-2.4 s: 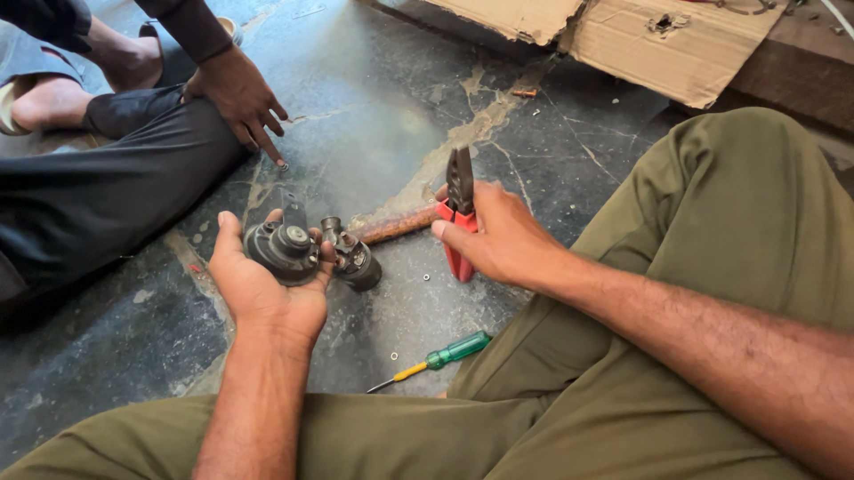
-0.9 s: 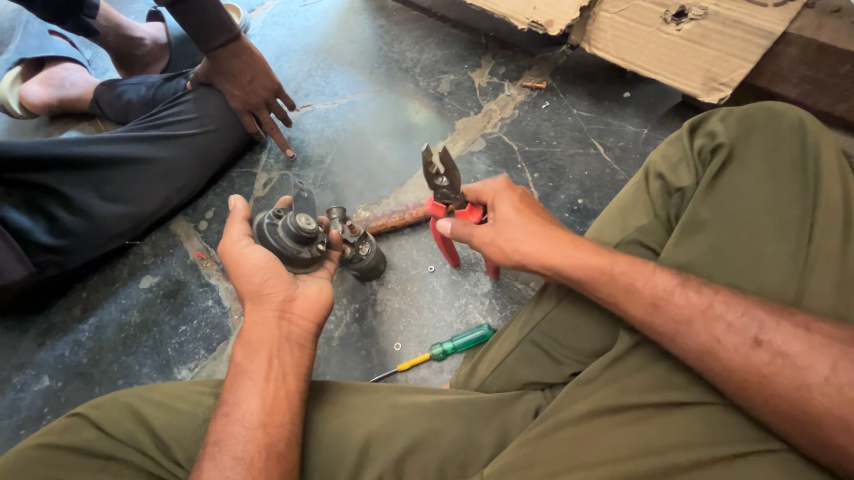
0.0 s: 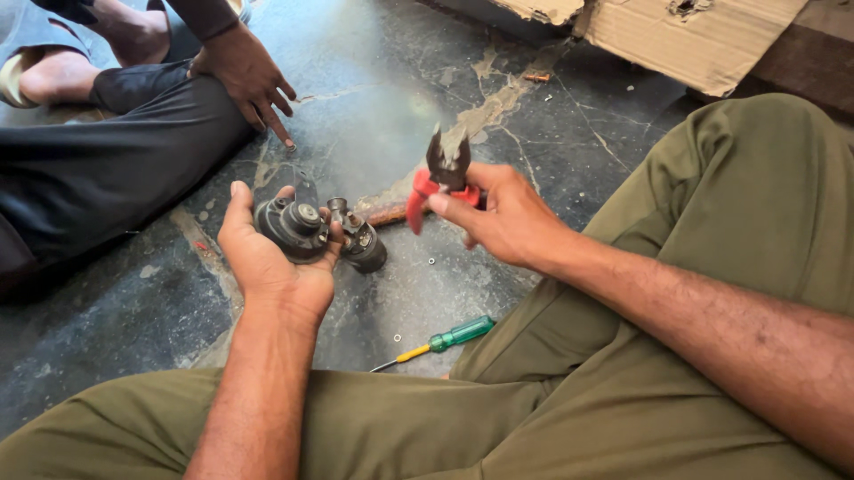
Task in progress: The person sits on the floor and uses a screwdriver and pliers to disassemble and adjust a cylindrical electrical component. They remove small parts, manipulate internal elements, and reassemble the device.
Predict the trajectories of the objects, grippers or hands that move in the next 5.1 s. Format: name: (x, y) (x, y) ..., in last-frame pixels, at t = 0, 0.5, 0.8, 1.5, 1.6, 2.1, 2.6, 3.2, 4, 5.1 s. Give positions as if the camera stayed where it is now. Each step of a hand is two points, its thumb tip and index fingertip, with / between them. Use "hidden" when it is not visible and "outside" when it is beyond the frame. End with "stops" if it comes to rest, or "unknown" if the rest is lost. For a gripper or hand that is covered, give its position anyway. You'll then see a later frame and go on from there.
red-handled pliers: (447, 184) (455, 197) (437, 192) (444, 204) (444, 209) (445, 209) (446, 205) (452, 178) (462, 233) (430, 186)
right hand: (433, 204)/(431, 195) (438, 183)/(430, 177) (427, 191)/(416, 175) (429, 189)/(424, 187) (425, 199)/(422, 202) (424, 197)/(424, 201) (428, 186)/(421, 184) (439, 173)/(430, 166) (436, 216)/(439, 228) (431, 226)/(426, 211)

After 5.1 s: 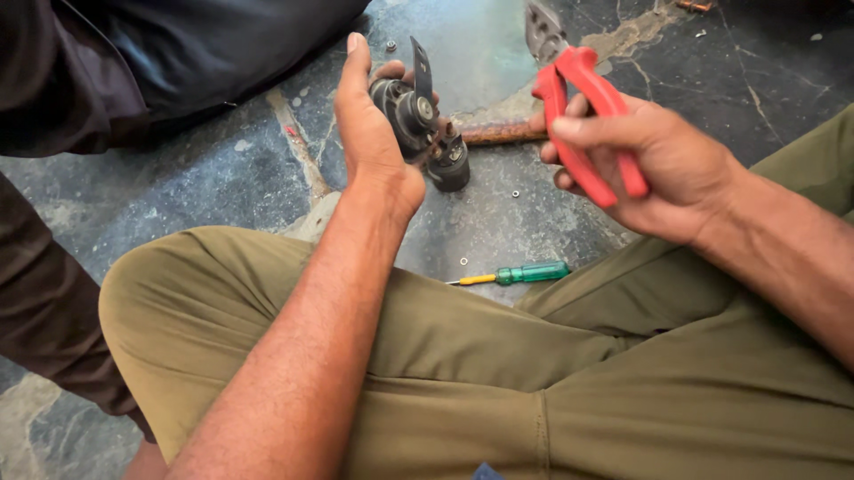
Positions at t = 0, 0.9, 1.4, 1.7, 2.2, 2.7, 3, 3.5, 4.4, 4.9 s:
round black horn with metal bracket: (407, 113) (430, 96) (435, 95) (439, 101) (438, 105) (430, 131) (430, 135) (417, 144) (429, 147) (437, 134)
red-handled pliers: (574, 87) (526, 109) (531, 114) (533, 124) (536, 129) (535, 147) (535, 147) (528, 138) (535, 130) (531, 129)
left hand: (349, 39)/(397, 67) (378, 15)/(422, 70) (390, 11)/(430, 72) (397, 18)/(440, 75) (396, 25)/(449, 77) (380, 15)/(449, 110) (377, 19)/(447, 115) (337, 27)/(445, 116) (364, 28)/(469, 119) (370, 25)/(451, 100)
right hand: (563, 135)/(557, 120) (555, 159)/(522, 124) (566, 148)/(561, 100) (564, 164)/(572, 108) (580, 167)/(578, 116) (583, 173)/(568, 131) (587, 174)/(575, 117) (564, 169)/(576, 135) (567, 155)/(584, 130) (536, 168)/(549, 142)

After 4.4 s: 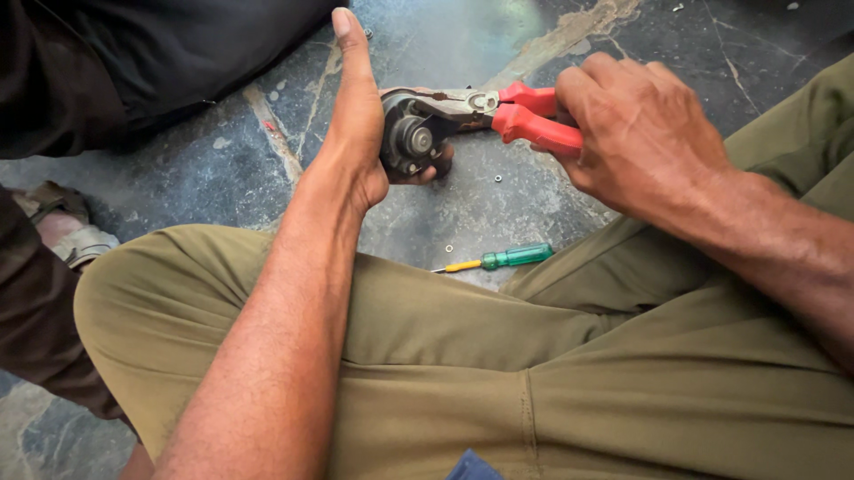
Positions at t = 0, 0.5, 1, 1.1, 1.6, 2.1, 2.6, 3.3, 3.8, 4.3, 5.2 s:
round black horn with metal bracket: (410, 135) (418, 121) (415, 106) (415, 104) (415, 102) (415, 101) (426, 106) (414, 99) (413, 102) (421, 106) (411, 98)
red-handled pliers: (516, 112) (513, 111) (508, 112) (508, 110) (511, 103) (507, 103) (507, 96) (508, 94) (509, 97) (517, 105) (503, 118)
left hand: (334, 12)/(450, 104) (341, 9)/(432, 85) outside/(423, 73) (329, 1)/(424, 74) outside/(420, 68) (321, 1)/(422, 65) (338, 9)/(435, 76) (320, 4)/(417, 70) (320, 2)/(415, 70) outside/(422, 77) (328, 2)/(412, 57)
right hand: (550, 136)/(566, 110) (519, 151)/(532, 124) (519, 160)/(533, 132) (518, 158)/(532, 128) (518, 151)/(533, 118) (517, 152)/(533, 112) (543, 135)/(537, 78) (547, 135)/(521, 95) (532, 138)/(522, 95) (534, 148)/(549, 98) (511, 160)/(517, 133)

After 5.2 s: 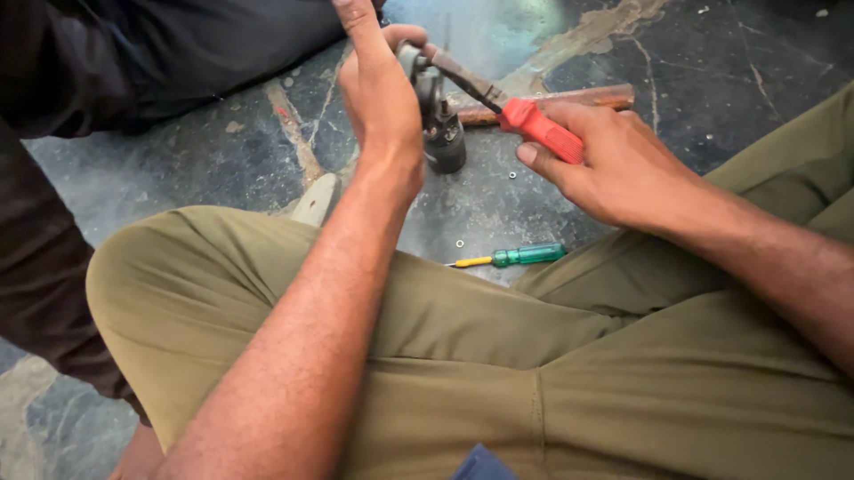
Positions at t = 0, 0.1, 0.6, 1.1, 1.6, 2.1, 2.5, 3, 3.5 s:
round black horn with metal bracket: (427, 91) (425, 96) (495, 164) (483, 178) (484, 180) (485, 174) (495, 168) (508, 158) (510, 181)
red-handled pliers: (518, 115) (525, 117) (565, 142) (561, 188) stops
green and yellow screwdriver: (503, 257) (503, 257) (503, 257) (520, 229) (584, 61) (554, 86) (531, 97) (512, 91) (503, 99)
left hand: outside/(429, 49) (388, 1)/(426, 52) (520, 128)/(509, 152) (487, 157)/(497, 161) (489, 159)/(494, 144) (489, 156)/(494, 135) (507, 162)/(508, 135) (539, 157)/(524, 123) (522, 136)/(524, 124)
right hand: (525, 157)/(532, 130) (534, 161)/(552, 118) (543, 228)/(566, 190) (549, 246)/(563, 214) (612, 6)/(603, 26) (570, 49)/outside (537, 103)/(519, 23) (522, 110)/(497, 19) (512, 138)/(509, 10)

